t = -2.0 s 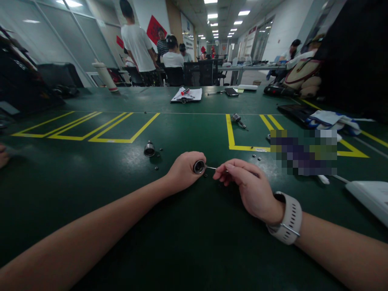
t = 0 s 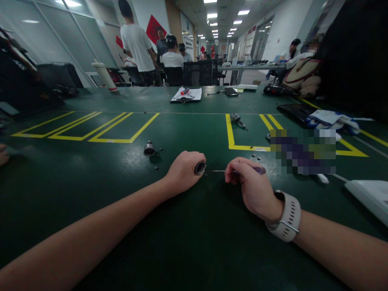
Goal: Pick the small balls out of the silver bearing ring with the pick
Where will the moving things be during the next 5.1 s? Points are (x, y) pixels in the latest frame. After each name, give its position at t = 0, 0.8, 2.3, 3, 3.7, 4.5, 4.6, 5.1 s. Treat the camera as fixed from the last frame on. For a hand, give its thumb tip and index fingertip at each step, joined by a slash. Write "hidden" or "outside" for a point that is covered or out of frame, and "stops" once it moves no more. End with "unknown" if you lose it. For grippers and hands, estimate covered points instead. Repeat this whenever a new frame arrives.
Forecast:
silver bearing ring: (200, 167) (186, 151) (184, 161) (189, 168) (203, 178) (205, 183) (205, 185) (208, 195)
purple-handled pick: (238, 171) (221, 214) (246, 202) (225, 204) (256, 190) (253, 185) (259, 186) (260, 226)
tiny metal ring piece: hidden hidden hidden hidden (222, 206) (219, 195) (215, 192) hidden
left hand: (204, 166)/(202, 169) (203, 149)/(190, 152) (190, 167)/(190, 153) (195, 173)/(196, 159) (208, 186)/(207, 165) (212, 190)/(211, 171) (212, 190)/(212, 173) (215, 197)/(216, 183)
right hand: (231, 162)/(227, 174) (223, 218)/(205, 231) (233, 210)/(227, 202) (225, 205)/(217, 209) (238, 191)/(239, 195) (242, 180)/(240, 185) (247, 183)/(242, 185) (233, 219)/(222, 215)

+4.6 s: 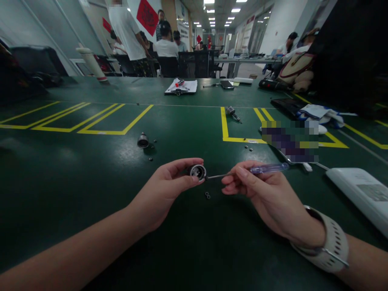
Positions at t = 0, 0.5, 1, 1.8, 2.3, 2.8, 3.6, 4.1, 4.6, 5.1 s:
silver bearing ring: (198, 173) (200, 182) (199, 185) (194, 173) (196, 174) (201, 179) (200, 184) (195, 173) (199, 175) (200, 176)
purple-handled pick: (247, 172) (246, 207) (242, 227) (240, 186) (235, 179) (249, 191) (242, 224) (241, 182) (238, 182) (244, 174)
tiny metal ring piece: (209, 196) (209, 196) (209, 196) (209, 196) (209, 196) (209, 196) (209, 196) (209, 196) (209, 197) (206, 184)
left hand: (204, 177)/(204, 162) (207, 184)/(208, 171) (206, 184)/(208, 172) (202, 178)/(199, 164) (200, 176)/(200, 165) (204, 180)/(207, 169) (207, 181)/(211, 172) (202, 175)/(198, 161) (204, 177)/(199, 165) (204, 178)/(202, 165)
right hand: (236, 170)/(232, 171) (223, 202)/(212, 198) (222, 221)/(210, 213) (223, 185)/(222, 194) (225, 172)/(223, 180) (227, 190)/(219, 186) (221, 222)/(205, 205) (224, 178)/(222, 189) (217, 181)/(217, 190) (235, 167)/(229, 174)

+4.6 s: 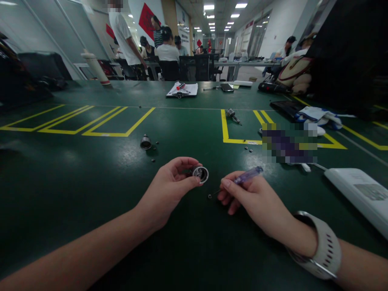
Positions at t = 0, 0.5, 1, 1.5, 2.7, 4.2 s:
silver bearing ring: (200, 175) (201, 175) (207, 181) (204, 184) (202, 152) (198, 156)
purple-handled pick: (238, 181) (243, 173) (248, 194) (244, 215) (242, 160) (232, 169)
tiny metal ring piece: (210, 196) (207, 183) hidden hidden hidden hidden
left hand: (206, 177)/(201, 165) (205, 178)/(203, 165) (209, 184)/(210, 169) (206, 182)/(213, 171) (214, 158)/(204, 150) (208, 157)/(201, 161)
right hand: (218, 180)/(217, 190) (234, 167)/(229, 173) (223, 191)/(215, 186) (220, 208)/(208, 202) (232, 154)/(219, 156) (220, 168)/(214, 169)

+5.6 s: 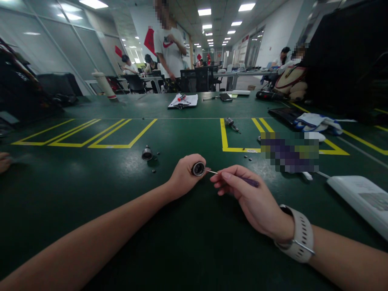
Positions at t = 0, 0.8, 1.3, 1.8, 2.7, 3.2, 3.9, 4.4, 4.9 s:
right hand: (223, 174)/(218, 177) (222, 174)/(218, 177) (224, 172)/(218, 173) (222, 174)/(218, 178) (228, 169)/(226, 174) (220, 178)/(215, 182) (223, 173)/(219, 179) (219, 177)/(216, 182) (227, 168)/(222, 172)

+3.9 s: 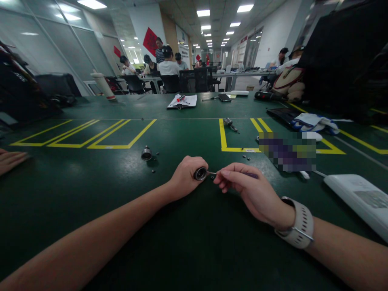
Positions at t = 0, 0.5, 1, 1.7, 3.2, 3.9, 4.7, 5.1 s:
right hand: (222, 172)/(218, 178) (218, 176)/(215, 181) (226, 167)/(221, 172) (225, 170)/(221, 174) (227, 169)/(227, 177) (231, 171)/(229, 179) (221, 178)/(216, 185) (221, 174)/(218, 182)

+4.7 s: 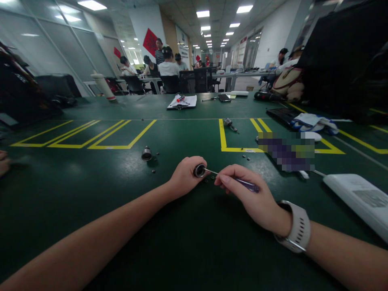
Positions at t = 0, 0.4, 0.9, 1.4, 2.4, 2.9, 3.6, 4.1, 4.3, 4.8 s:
silver bearing ring: (199, 171) (202, 175) (202, 175) (200, 173) (202, 176) (196, 164) (192, 155) (183, 159) (192, 164) (210, 189)
purple-handled pick: (232, 179) (233, 176) (228, 186) (233, 173) (232, 175) (235, 169) (231, 232) (222, 218) (240, 241) (261, 202)
tiny metal ring piece: hidden hidden hidden hidden hidden (209, 197) (209, 197) (216, 206) (219, 209) (226, 218)
left hand: (208, 172)/(203, 174) (205, 175)/(205, 177) (204, 175)/(204, 178) (203, 174)/(203, 175) (203, 174)/(204, 178) (201, 167)/(199, 166) (199, 159)/(195, 151) (200, 163)/(192, 153) (198, 169)/(200, 162) (212, 195)/(214, 178)
right hand: (220, 178)/(216, 185) (220, 174)/(217, 182) (216, 185)/(214, 192) (223, 171)/(219, 178) (220, 175)/(217, 182) (230, 165)/(227, 171) (228, 237)/(217, 244) (219, 229)/(210, 232) (237, 254)/(221, 253) (245, 196)/(242, 210)

